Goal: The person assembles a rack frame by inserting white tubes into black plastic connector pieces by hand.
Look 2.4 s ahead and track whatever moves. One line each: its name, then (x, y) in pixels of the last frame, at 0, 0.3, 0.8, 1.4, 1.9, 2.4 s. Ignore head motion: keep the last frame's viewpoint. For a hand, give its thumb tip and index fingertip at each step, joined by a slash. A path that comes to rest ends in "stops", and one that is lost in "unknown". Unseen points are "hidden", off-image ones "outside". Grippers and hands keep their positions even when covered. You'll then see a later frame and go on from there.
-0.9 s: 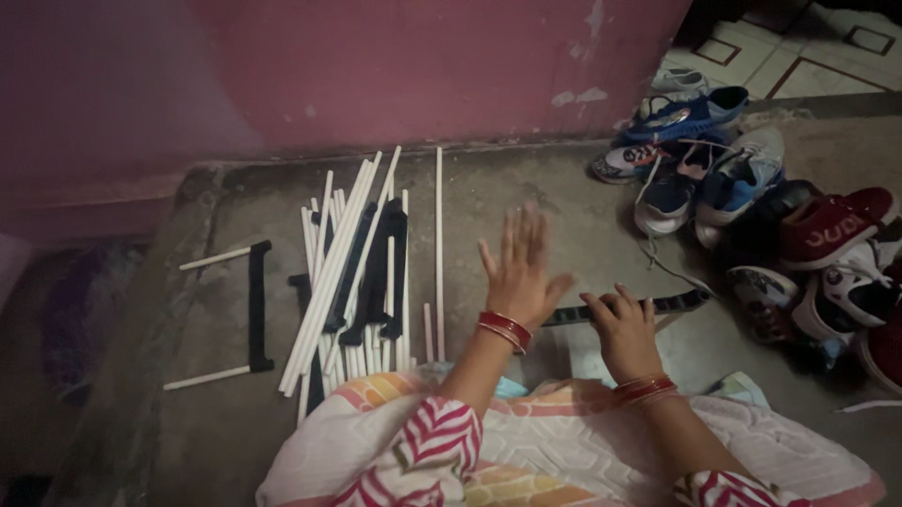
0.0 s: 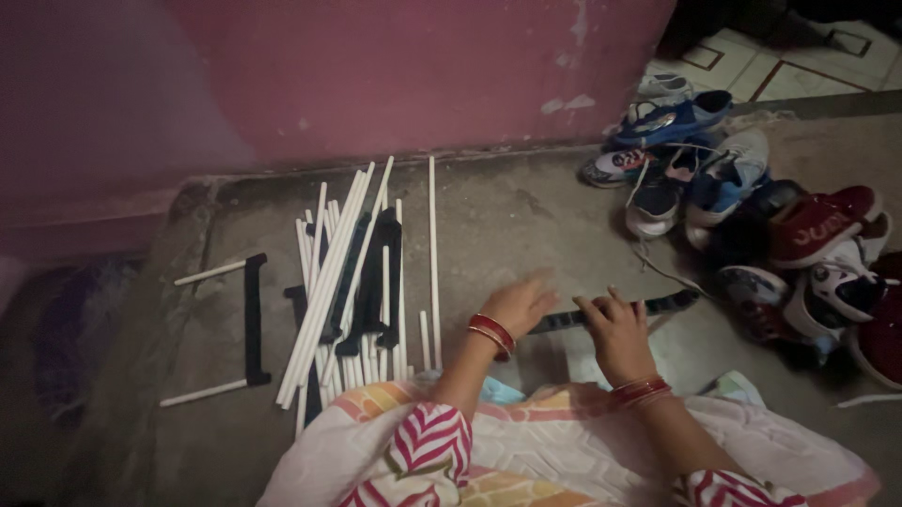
black plastic connector bar with short tubes attached: (603, 314) (607, 293) (518, 255) (538, 276) (573, 304) (574, 308)
left hand: (557, 297)/(548, 270) (557, 323)/(563, 298) (577, 298)/(547, 278) (511, 264)/(502, 255) (551, 296)/(539, 286) (549, 297)/(541, 292)
right hand: (593, 323)/(579, 298) (596, 319)/(631, 274) (598, 312)/(585, 278) (619, 300)/(628, 276) (583, 315)/(579, 286) (583, 320)/(573, 294)

